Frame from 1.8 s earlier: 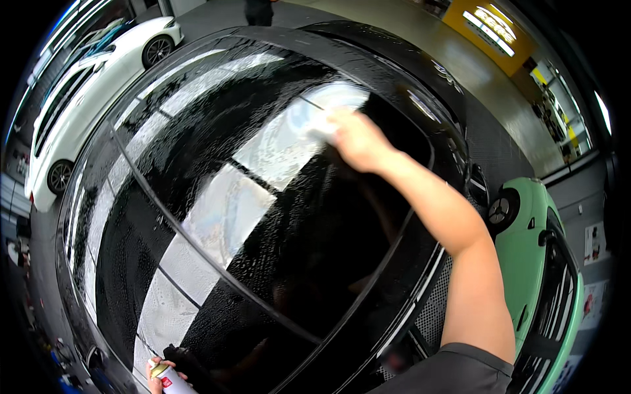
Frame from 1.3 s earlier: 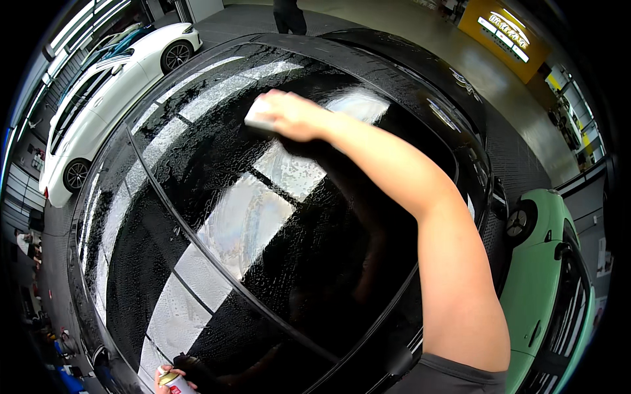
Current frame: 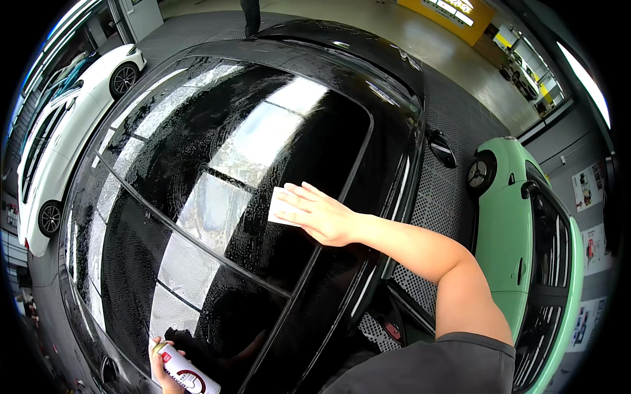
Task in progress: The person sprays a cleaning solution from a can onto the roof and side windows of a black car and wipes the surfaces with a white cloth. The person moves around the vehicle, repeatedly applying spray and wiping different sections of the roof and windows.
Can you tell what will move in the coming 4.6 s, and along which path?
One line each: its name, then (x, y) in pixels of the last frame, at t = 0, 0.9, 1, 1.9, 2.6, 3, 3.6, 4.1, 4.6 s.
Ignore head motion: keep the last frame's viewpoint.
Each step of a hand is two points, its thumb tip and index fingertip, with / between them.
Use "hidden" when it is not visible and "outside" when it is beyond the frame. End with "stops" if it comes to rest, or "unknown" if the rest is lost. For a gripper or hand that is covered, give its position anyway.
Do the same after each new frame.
white aerosol spray can: (187, 372) (192, 357) (193, 356) (180, 376) outside outside outside outside outside
white wiping pad: (287, 207) (294, 123) (272, 143) (209, 286) outside (461, 391) outside (485, 361) (463, 382)
black car door with red inner trim: (406, 313) (406, 313) (406, 313) (406, 313) (406, 313) (406, 313) (440, 353) (448, 322) (411, 350)
left hand: (152, 352)/(155, 338) (164, 334)/(162, 318) (164, 333)/(163, 319) (140, 390)/(155, 375) outside outside outside outside outside
right hand: (304, 211)/(277, 209) (300, 128)/(287, 114) (283, 149)/(264, 136) (227, 308)/(189, 260) outside outside/(482, 383) outside/(479, 390) (490, 365)/(504, 347) (465, 388)/(475, 369)

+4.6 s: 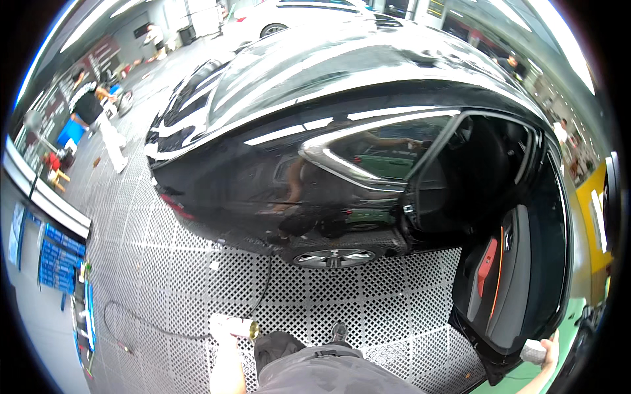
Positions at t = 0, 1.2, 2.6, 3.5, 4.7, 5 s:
white aerosol spray can: (235, 327) hidden (149, 112) hidden (285, 43) (309, 41)
white wiping pad: (534, 352) (172, 147) (200, 98) (234, 57) (274, 42) (286, 39)
black car door with red inner trim: (513, 271) (197, 92) hidden hidden hidden hidden
left hand: (215, 316)/(221, 317) (91, 260)/(97, 259) (152, 102)/(152, 106) (190, 65)/(190, 67) (290, 38)/(291, 39) (315, 37)/(319, 38)
right hand: (544, 345)/(555, 327) (170, 150)/(178, 140) (194, 106)/(202, 95) (232, 60)/(236, 55) (272, 41)/(278, 42) (282, 37)/(289, 39)

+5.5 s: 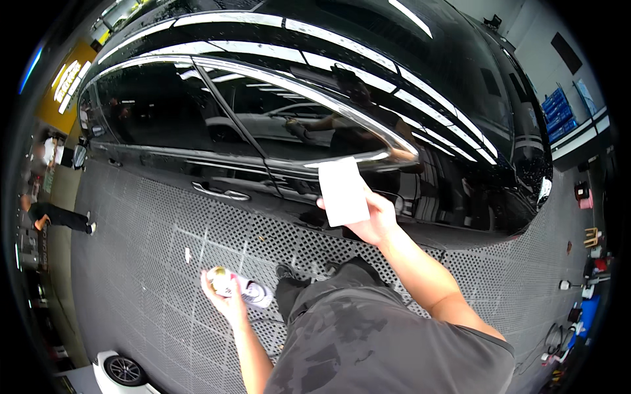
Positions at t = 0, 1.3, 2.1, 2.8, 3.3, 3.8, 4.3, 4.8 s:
white aerosol spray can: (243, 289) hidden (192, 224) (199, 238) (200, 219) (194, 229) (236, 215) (274, 228)
white wiping pad: (343, 192) (322, 118) (351, 161) (326, 154) (192, 22) (319, 38) (496, 185) (472, 122)
left hand: (234, 278)/(203, 271) (185, 210)/(174, 191) (189, 207)/(181, 188) (190, 211)/(179, 193) (193, 202)/(182, 184) (191, 202)/(182, 184) (231, 192)/(217, 170) (270, 206)/(252, 179)
right hand: (369, 190)/(340, 170) (319, 136)/(317, 116) (339, 164)/(354, 148) (322, 157)/(331, 142) (181, 38)/(184, 29) (309, 51)/(316, 38) (488, 174)/(497, 174) (469, 127)/(475, 121)

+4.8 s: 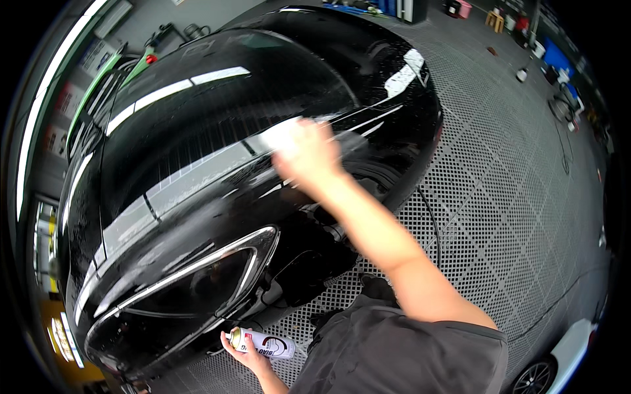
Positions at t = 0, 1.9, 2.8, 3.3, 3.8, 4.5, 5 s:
white aerosol spray can: (264, 345) (189, 377) (174, 383) (164, 375) (135, 371) (129, 344) (141, 380)
white wiping pad: (286, 139) (95, 277) (94, 299) (83, 335) (153, 297) (220, 339) (106, 252)
left hand: (246, 336)/(221, 331) (183, 371)/(174, 370) (167, 378)/(159, 376) (156, 371)/(146, 367) (126, 366)/(115, 362) (121, 334)/(104, 322) (129, 374)/(122, 376)
right hand: (287, 147)/(286, 135) (90, 275)/(84, 263) (96, 298)/(88, 294) (89, 339)/(84, 339) (150, 300)/(148, 291) (218, 340)/(220, 329) (101, 257)/(103, 241)

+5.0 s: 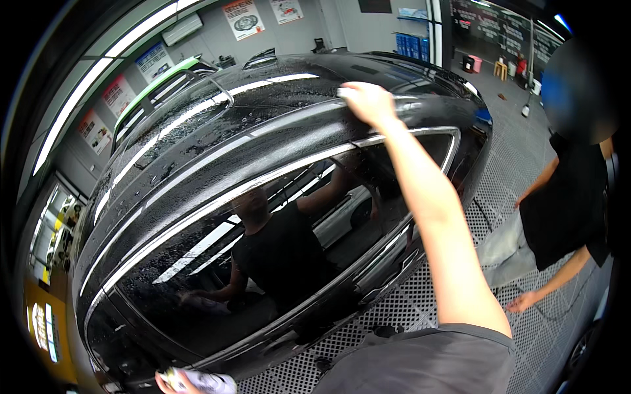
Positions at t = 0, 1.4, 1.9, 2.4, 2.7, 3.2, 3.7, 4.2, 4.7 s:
white aerosol spray can: (202, 383) (214, 384) (212, 390) outside (212, 386) (218, 393) outside outside outside
white wiping pad: (349, 94) (172, 187) (98, 279) (272, 148) (164, 253) (202, 338) (136, 295) (142, 320) (189, 353)
left hand: (178, 370)/(158, 373) (201, 375)/(181, 366) (200, 383)/(182, 378) (197, 389)/(178, 385) (204, 378)/(185, 372) (211, 386)/(190, 379) (212, 392)/(200, 390) outside outside
right hand: (340, 95)/(339, 90) (182, 198)/(176, 190) (104, 281)/(102, 275) (259, 149)/(260, 131) (181, 259)/(156, 250) (209, 342)/(196, 340) (150, 310)/(143, 310) (159, 331)/(150, 330) (201, 362)/(186, 358)

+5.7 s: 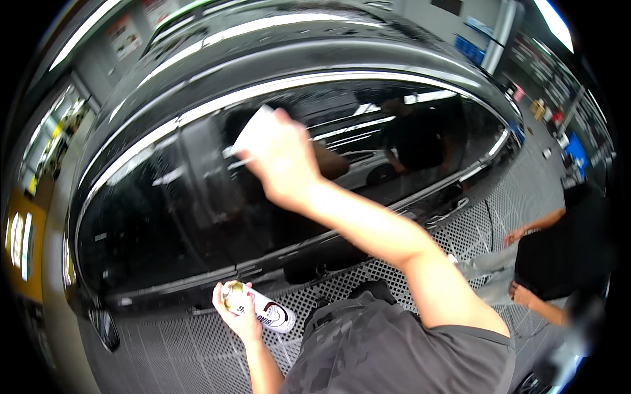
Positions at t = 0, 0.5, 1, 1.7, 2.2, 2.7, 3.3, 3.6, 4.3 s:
white aerosol spray can: (261, 309) (283, 294) (353, 294) (372, 280) (378, 226) (437, 174) (321, 316) (384, 248) (327, 311)
white wiping pad: (256, 133) (476, 117) (462, 107) (455, 96) (458, 138) (465, 232) (445, 235) (454, 237) (426, 130)
left hand: (253, 292)/(222, 279) (271, 277)/(235, 263) (343, 275)/(313, 259) (364, 260)/(337, 240) (366, 201)/(342, 177) (437, 155)/(425, 131) (314, 298)/(285, 299) (386, 237)/(368, 225) (322, 297)/(293, 289)
right hand: (260, 168)/(247, 153) (458, 116)/(464, 103) (454, 123)/(458, 104) (454, 112)/(453, 94) (455, 156)/(458, 139) (466, 243)/(466, 228) (448, 245)/(445, 230) (455, 239)/(458, 221) (410, 143)/(416, 126)

